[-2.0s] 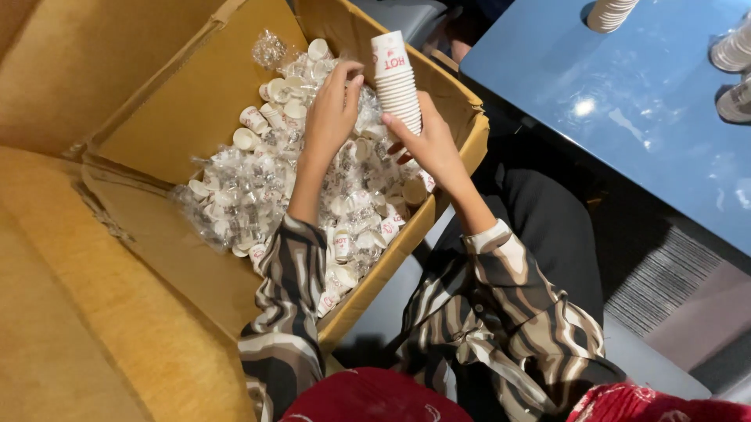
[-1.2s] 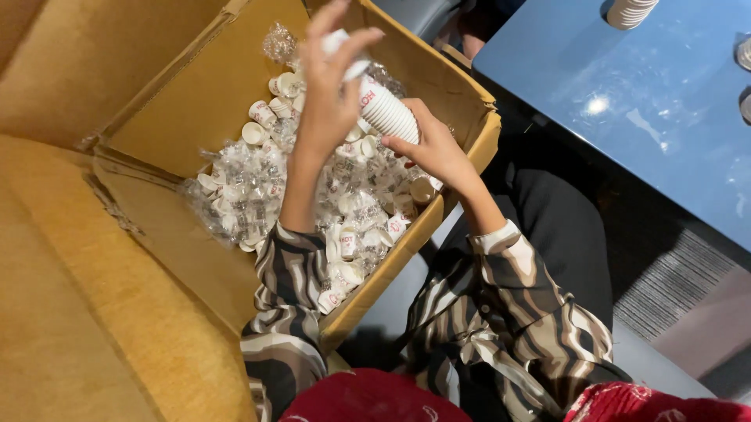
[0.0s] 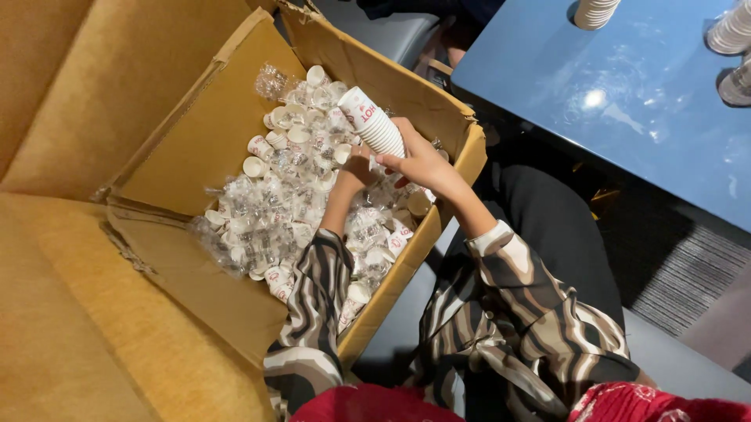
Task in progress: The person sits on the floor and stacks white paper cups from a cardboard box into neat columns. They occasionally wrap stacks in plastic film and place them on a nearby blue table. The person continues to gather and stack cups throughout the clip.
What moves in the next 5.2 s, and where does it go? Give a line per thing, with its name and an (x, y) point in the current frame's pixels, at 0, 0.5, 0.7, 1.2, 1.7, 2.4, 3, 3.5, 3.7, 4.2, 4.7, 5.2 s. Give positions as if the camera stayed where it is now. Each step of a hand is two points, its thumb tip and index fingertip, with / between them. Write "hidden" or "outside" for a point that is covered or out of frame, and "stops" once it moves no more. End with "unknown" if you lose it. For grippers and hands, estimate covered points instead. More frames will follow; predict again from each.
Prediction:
tall stack of white paper cups: (373, 124) (367, 125) (366, 132) (356, 133) (365, 137) (356, 146) (367, 120) (375, 125) (374, 124) (373, 121) (369, 150) (359, 122)
white paper cup: hidden (288, 94) (348, 113) hidden hidden hidden hidden hidden hidden hidden hidden hidden
left hand: (346, 148)/(346, 129) (283, 76)/(276, 68) (354, 94)/(351, 89) (297, 92)/(337, 80) (341, 175)/(332, 171) (312, 149)/(336, 113) (326, 109)/(330, 86) (315, 186)/(302, 177) (306, 187)/(285, 169) (318, 133)/(337, 63) (342, 177)/(374, 119) (315, 96)/(311, 62)
right hand: (377, 160)/(380, 128) (376, 159)/(378, 123) (369, 166)/(369, 130) (372, 173)/(367, 132) (378, 175)/(373, 131) (377, 174)/(371, 136) (378, 158)/(381, 118) (383, 161)/(387, 119) (383, 161)/(387, 119) (384, 160)/(388, 119) (398, 164)/(377, 134) (371, 168)/(370, 124)

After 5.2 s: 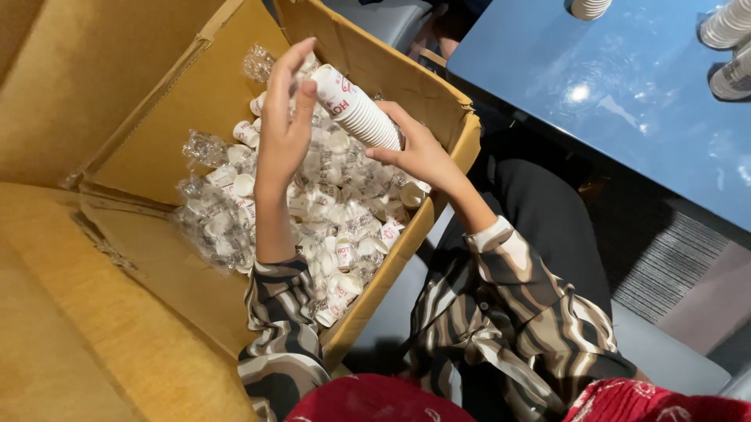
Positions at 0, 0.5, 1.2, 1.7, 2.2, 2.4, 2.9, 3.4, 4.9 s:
tall stack of white paper cups: (357, 111) (419, 79) (625, 25) (607, 24) (600, 20) (599, 24) (607, 23) (627, 6) (627, 6)
clear plastic sleeve: hidden hidden hidden hidden (366, 113) (364, 108) (377, 116) (375, 98) (452, 168)
left hand: (311, 82)/(307, 46) (394, 118)/(350, 48) (464, 184)/(460, 131) (357, 130)/(348, 120) (390, 148)/(388, 112) (369, 119)/(362, 97) (360, 105)/(362, 101) (357, 94)/(347, 101) (418, 142)/(422, 131)
right hand: (366, 159)/(365, 113) (390, 142)/(401, 85) (584, 50)/(633, 20) (572, 49)/(611, 26) (571, 49)/(610, 18) (573, 54)/(616, 15) (579, 42)/(622, 16) (489, 129)/(491, 108) (440, 126)/(431, 127)

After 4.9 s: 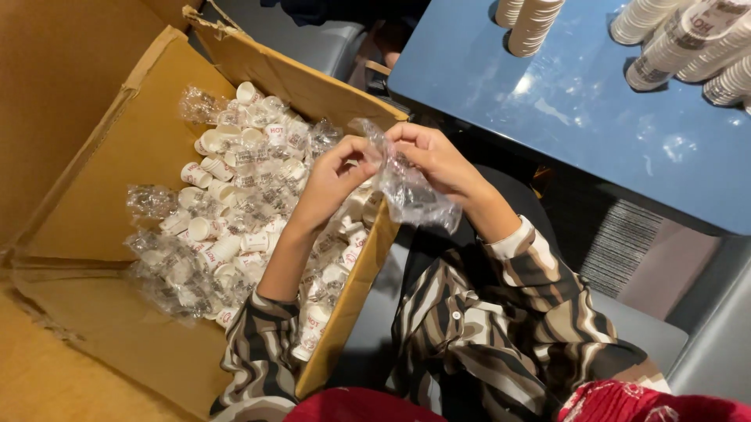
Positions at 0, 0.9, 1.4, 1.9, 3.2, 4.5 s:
tall stack of white paper cups: (534, 26) (534, 26) (534, 26) (534, 26) (530, 112) (437, 123)
clear plastic sleeve: (408, 185) (567, 58) (627, 42) (572, 3) (519, 130) (433, 112)
left hand: (373, 164)/(375, 152) (511, 14)/(522, 16) (555, 11)/(564, 7) (529, 7)/(520, 31) (538, 23)/(537, 33) (445, 111)/(435, 54)
right hand: (392, 147)/(384, 148) (580, 52)/(564, 25) (633, 12)/outside outside (588, 61)/(590, 54) (451, 73)/(448, 70)

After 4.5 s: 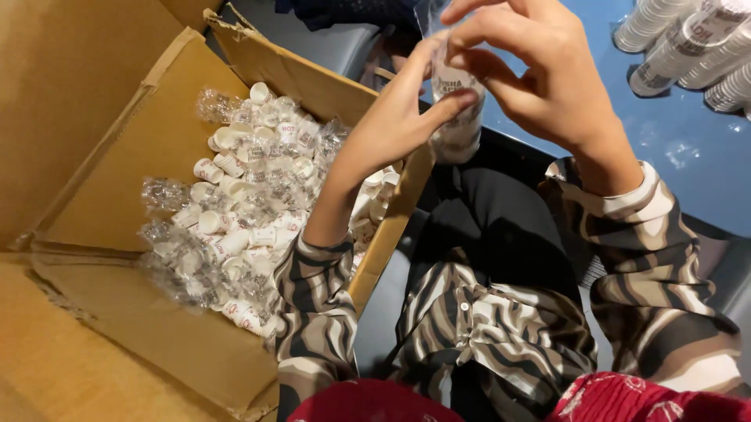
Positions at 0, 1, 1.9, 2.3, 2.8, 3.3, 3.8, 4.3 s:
tall stack of white paper cups: (456, 105) (427, 111) (524, 113) (601, 119) outside (663, 96) stops
clear plastic sleeve: (453, 94) (426, 111) (526, 119) (604, 120) outside (663, 96) stops
left hand: (463, 96)/(453, 41) (444, 102)/(432, 86) (474, 63)/(469, 65) (507, 122)/(520, 133) (510, 160)/(509, 150) (404, 86)/(410, 76) (361, 175)/(355, 161) (349, 181)/(351, 177)
right hand: (470, 57)/(468, 53) (440, 119)/(437, 94) (480, 140)/(497, 88) (555, 135)/(572, 107) (697, 132)/outside (561, 118)/(585, 82) (280, 117)/(261, 102) (331, 117)/(321, 113)

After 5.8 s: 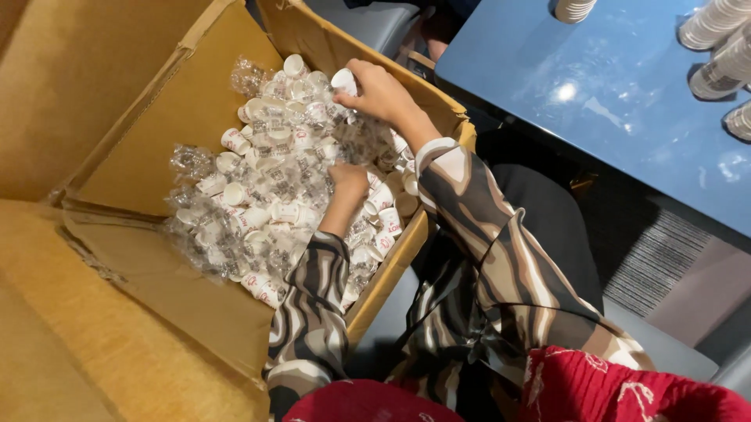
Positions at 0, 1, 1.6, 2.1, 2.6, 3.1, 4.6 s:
short stack of white paper cups: (344, 84) (352, 106) (420, 121) (427, 130) (430, 135) (425, 123) (361, 136)
white paper cup: hidden hidden hidden (397, 179) (353, 156) (377, 156) (360, 130)
left hand: (365, 178)/(357, 168) (358, 113)/(341, 85) (448, 197)/(438, 186) (401, 172)/(399, 169) (345, 159)/(354, 134) (358, 157)/(368, 139) (376, 146)/(348, 111)
right hand: (335, 99)/(350, 79) (361, 128)/(347, 89) (418, 142)/(415, 113) (415, 147)/(422, 124) (417, 147)/(428, 124) (409, 125)/(426, 103) (385, 157)/(374, 95)

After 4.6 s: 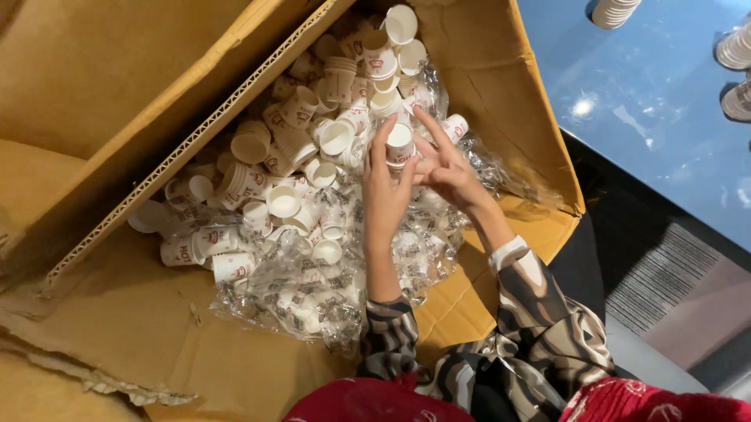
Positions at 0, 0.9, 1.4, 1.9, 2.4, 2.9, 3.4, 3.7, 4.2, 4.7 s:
short stack of white paper cups: (399, 147) (387, 172) (407, 181) (395, 173) (391, 178) (398, 165) (421, 144) (371, 154) (366, 161) (393, 159)
white paper cup: hidden (430, 81) (415, 125) (426, 122) (409, 150) (401, 156) hidden hidden hidden hidden
white paper cup: hidden hidden hidden hidden hidden hidden hidden (448, 121) (449, 141) (496, 107)
left hand: (413, 158)/(389, 118) (382, 157)/(389, 131) (387, 153)/(414, 152) (383, 153)/(395, 143) (361, 146)/(387, 151) (366, 139)/(396, 133) (393, 139)/(410, 123) (346, 145)/(382, 142) (344, 147)/(371, 141) (368, 148)/(387, 141)
right hand: (426, 175)/(419, 103) (417, 100)/(439, 65) (427, 123)/(418, 101) (425, 147)/(442, 84) (408, 171)/(412, 136) (397, 179)/(398, 149) (428, 140)/(434, 116) (447, 139)/(454, 107) (444, 152)/(459, 123) (486, 133)/(507, 89)

